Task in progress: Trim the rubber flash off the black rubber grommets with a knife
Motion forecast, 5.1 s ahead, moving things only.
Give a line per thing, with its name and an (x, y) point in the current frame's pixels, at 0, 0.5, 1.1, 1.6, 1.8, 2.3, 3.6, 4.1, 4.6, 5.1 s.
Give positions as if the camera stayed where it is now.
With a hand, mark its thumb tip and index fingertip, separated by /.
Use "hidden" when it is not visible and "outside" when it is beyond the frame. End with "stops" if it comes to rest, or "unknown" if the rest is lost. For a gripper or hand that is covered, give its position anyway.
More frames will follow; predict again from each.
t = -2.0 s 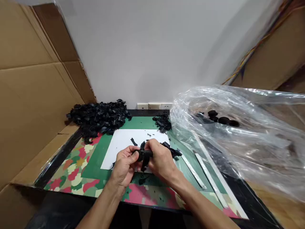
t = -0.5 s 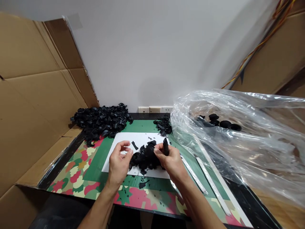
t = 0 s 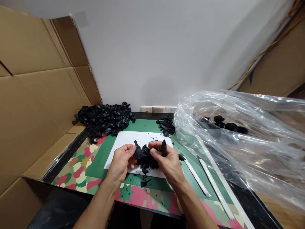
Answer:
black-handled trimming tool: (164, 149) (155, 160) (156, 133) (160, 134) (158, 143) (160, 150) (163, 150) (142, 159) (164, 150) (146, 166)
black ribbed rubber grommet: (143, 153) (142, 158) (152, 167) (133, 151) (134, 151) (128, 150) (131, 155) (136, 157) stops
left hand: (138, 144)/(136, 150) (143, 155)/(141, 153) (153, 161)/(149, 157) (133, 149)/(134, 146) (135, 149)/(134, 146) (128, 147)/(130, 144) (128, 150)/(132, 149) (137, 157)/(136, 152) (131, 150)/(136, 152) (135, 153)/(136, 152)
right hand: (149, 147)/(148, 145) (148, 156)/(144, 158) (149, 136)/(150, 139) (152, 136)/(151, 131) (147, 144)/(146, 142) (157, 148)/(155, 147) (155, 149)/(151, 151) (140, 162)/(137, 170) (158, 150)/(159, 157) (145, 164)/(137, 163)

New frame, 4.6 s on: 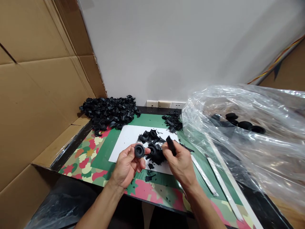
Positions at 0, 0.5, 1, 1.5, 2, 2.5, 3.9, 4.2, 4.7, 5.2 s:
black-handled trimming tool: (171, 146) (153, 161) (142, 164) (162, 163) (141, 172) (159, 164) (153, 173) (144, 172) (155, 166) (142, 168)
left hand: (137, 144)/(141, 147) (141, 148)/(142, 147) (143, 151)/(143, 149) (137, 146)/(142, 147) (143, 149)/(142, 147) (136, 144)/(142, 148) (136, 144)/(142, 144) (140, 145)/(143, 146) (139, 144)/(144, 147) (144, 146)/(143, 146)
right hand: (165, 146)/(165, 152) (151, 159)/(143, 157) (148, 158)/(147, 159) (154, 156)/(150, 161) (146, 158)/(144, 164) (157, 154)/(153, 158) (153, 160)/(147, 159) (149, 157)/(143, 158) (156, 154)/(151, 157) (147, 157)/(144, 161)

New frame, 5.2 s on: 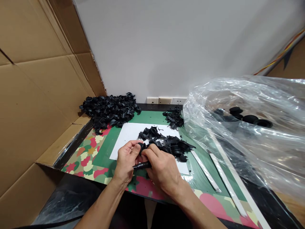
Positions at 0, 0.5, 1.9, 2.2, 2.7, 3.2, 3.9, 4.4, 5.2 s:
black-handled trimming tool: (142, 165) (168, 151) (166, 156) (171, 148) (169, 149) (173, 147) (171, 152) (182, 153) (155, 156)
left hand: (143, 143)/(142, 143) (133, 139)/(141, 145) (135, 139)/(141, 144) (135, 137)/(141, 145) (136, 138)/(140, 144) (133, 137)/(140, 146) (131, 139)/(139, 147) (135, 138)/(140, 151) (138, 140)/(140, 154)
right hand: (147, 154)/(143, 158) (163, 147)/(161, 151) (159, 148)/(163, 158) (165, 146)/(163, 148) (161, 147)/(158, 153) (163, 147)/(158, 148) (157, 154)/(158, 152) (170, 151)/(165, 148) (151, 155)/(146, 157)

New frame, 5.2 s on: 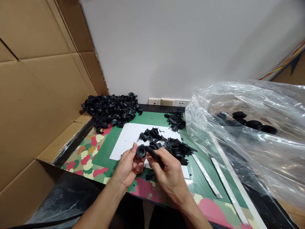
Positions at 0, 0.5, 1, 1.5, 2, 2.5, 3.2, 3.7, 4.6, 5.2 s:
black-handled trimming tool: (156, 157) (136, 161) (173, 147) (177, 151) (178, 156) (168, 158) (150, 156) (181, 150) (167, 156) (167, 158)
black ribbed rubber grommet: (141, 152) (142, 151) (141, 151) (139, 153) (138, 157) (141, 155) (141, 153) (143, 152) (148, 157) (148, 157)
left hand: (139, 141)/(141, 154) (142, 142)/(140, 153) (137, 139)/(144, 151) (136, 141)/(144, 152) (133, 144)/(143, 154) (139, 149)/(144, 151) (138, 146)/(142, 154) (147, 155)/(143, 147) (152, 162)/(148, 150) (153, 160)/(152, 154)
right hand: (152, 156)/(147, 158) (146, 157)/(144, 160) (165, 149)/(163, 154) (167, 148)/(160, 154) (168, 154)/(160, 157) (153, 158)/(154, 164) (143, 159)/(139, 163) (165, 149)/(166, 158) (153, 155)/(158, 163) (156, 151)/(157, 160)

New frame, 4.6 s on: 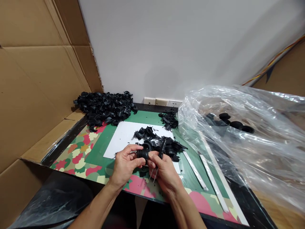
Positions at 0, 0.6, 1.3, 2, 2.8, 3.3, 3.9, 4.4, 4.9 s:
black-handled trimming tool: (161, 153) (161, 156) (174, 158) (196, 158) (180, 154) (163, 149) (164, 154) stops
left hand: (147, 159)/(142, 148) (147, 157)/(146, 152) (148, 160)/(148, 153) (148, 161)/(146, 154) (146, 161)/(147, 153) (141, 162)/(153, 154) (148, 161)/(146, 148) (149, 160)/(148, 149) (148, 159)/(145, 149)
right hand: (148, 152)/(152, 160) (151, 148)/(151, 158) (157, 156)/(154, 155) (173, 148)/(171, 148) (164, 151)/(160, 156) (150, 152)/(149, 158) (150, 156)/(148, 159) (152, 152)/(155, 161) (151, 153)/(154, 162)

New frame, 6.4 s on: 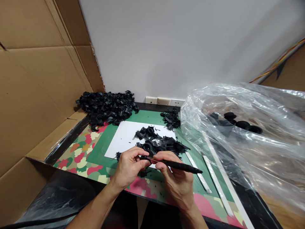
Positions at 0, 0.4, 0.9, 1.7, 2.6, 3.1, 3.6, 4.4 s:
black-handled trimming tool: (174, 165) (206, 167) (184, 152) hidden (150, 136) (172, 123) (165, 132) (148, 149)
black ribbed rubber grommet: (150, 131) (150, 131) (150, 131) (150, 131) (142, 136) (145, 149) (143, 145) (144, 151)
left hand: (149, 161)/(150, 156) (150, 165)/(149, 161) (147, 161)/(146, 155) (135, 126)/(137, 125) (142, 138)/(137, 132) (146, 147)/(139, 140) (142, 144)/(140, 138) (152, 159)/(149, 145)
right hand: (158, 161)/(156, 161) (178, 151)/(175, 152) (169, 150)/(164, 153) unknown

